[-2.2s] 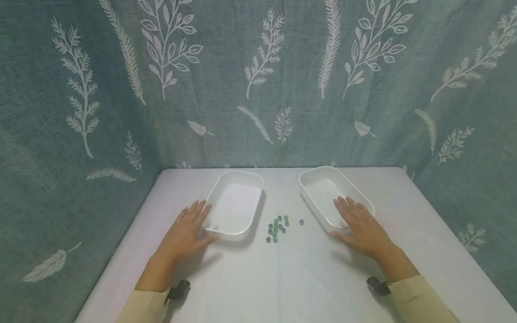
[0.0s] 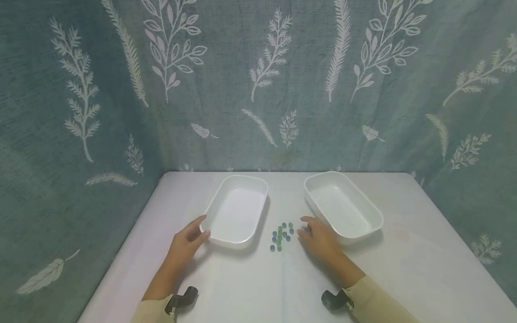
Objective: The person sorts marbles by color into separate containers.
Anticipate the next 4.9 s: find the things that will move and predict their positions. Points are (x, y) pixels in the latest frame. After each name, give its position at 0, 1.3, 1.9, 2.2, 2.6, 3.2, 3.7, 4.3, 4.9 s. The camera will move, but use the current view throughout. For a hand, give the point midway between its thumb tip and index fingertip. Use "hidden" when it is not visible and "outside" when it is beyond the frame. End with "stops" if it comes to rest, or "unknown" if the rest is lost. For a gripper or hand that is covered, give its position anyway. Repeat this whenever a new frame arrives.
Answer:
green glass marble: (291, 225) (289, 225) (284, 212) (282, 209) (274, 204) (266, 196) (265, 195) (257, 203) (257, 203)
right hand: (293, 223) (282, 221) (277, 210) (274, 207) (267, 202) (259, 196) (257, 194) (257, 195) (265, 202)

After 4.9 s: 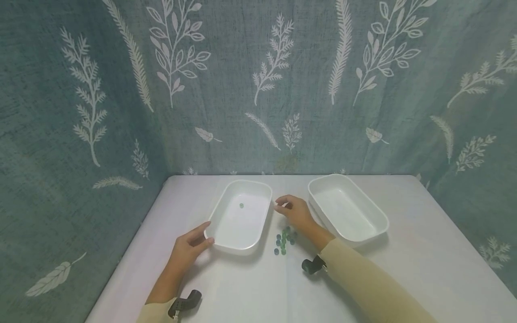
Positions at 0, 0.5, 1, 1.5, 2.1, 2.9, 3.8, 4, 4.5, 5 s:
green glass marble: (288, 238) (288, 238) (288, 238) (288, 238) (289, 234) (289, 233) (279, 220) (276, 215) (266, 206) (266, 201)
right hand: (269, 204) (276, 215) (282, 223) (280, 229) (280, 232) (281, 231) (270, 214) (268, 210) (260, 202) (260, 197)

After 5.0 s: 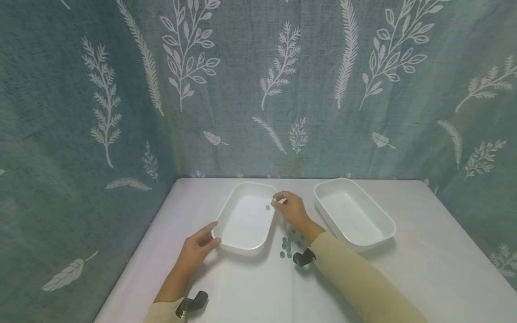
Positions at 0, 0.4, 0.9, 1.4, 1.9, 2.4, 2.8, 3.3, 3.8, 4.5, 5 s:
green glass marble: (273, 200) (273, 199) (256, 204) stops
green glass marble: (289, 255) (289, 255) (289, 255) (289, 255) (289, 255) (289, 255) (289, 255) (289, 255) (291, 253) (289, 251) (289, 241)
right hand: (266, 200) (266, 199) (266, 199) (270, 203) (280, 213) (287, 230) (286, 241) (282, 249) (282, 249) (281, 252) (281, 240)

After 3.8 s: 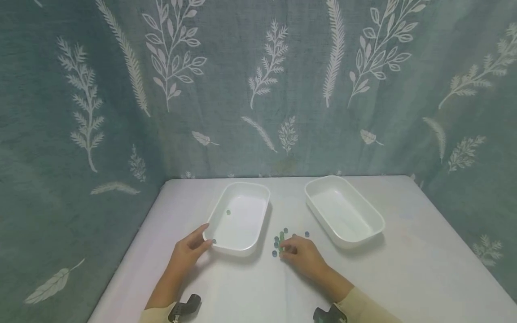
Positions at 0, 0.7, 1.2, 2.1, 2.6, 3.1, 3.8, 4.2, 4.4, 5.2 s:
green glass marble: (282, 252) (280, 251) (280, 241) (272, 219) (270, 213) (269, 209) (267, 203) (265, 202) (265, 203) (256, 218)
right hand: (273, 248) (272, 251) (272, 239) (264, 216) (263, 209) (260, 205) (260, 200) (259, 198) (259, 197) (262, 200)

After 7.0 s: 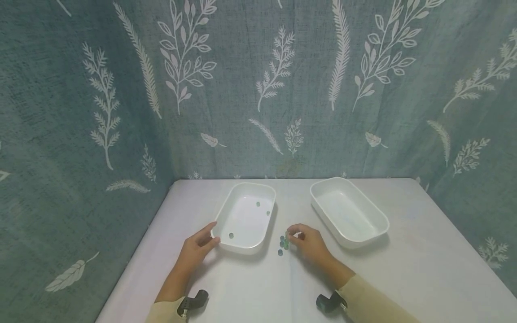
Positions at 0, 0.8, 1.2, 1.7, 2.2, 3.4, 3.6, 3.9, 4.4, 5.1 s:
green glass marble: (286, 247) (286, 247) (287, 244) (286, 245) (283, 241) (277, 222) (278, 218) (275, 214) (272, 211) (238, 242)
right hand: (281, 233) (279, 241) (278, 242) (278, 245) (277, 241) (269, 217) (269, 214) (266, 210) (263, 206) (263, 204)

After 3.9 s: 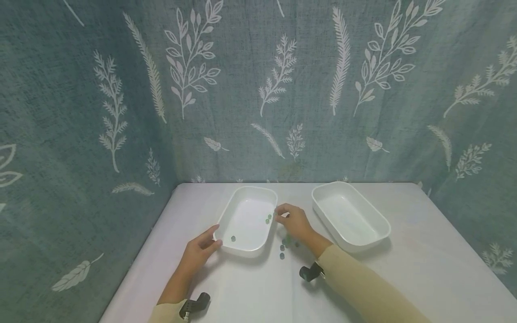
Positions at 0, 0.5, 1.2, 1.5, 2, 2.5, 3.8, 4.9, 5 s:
green glass marble: (276, 214) (273, 210) (240, 237) stops
right hand: (268, 213) (265, 209) (265, 207) (265, 207) (269, 209) (277, 215) (285, 232) (281, 237) (280, 239)

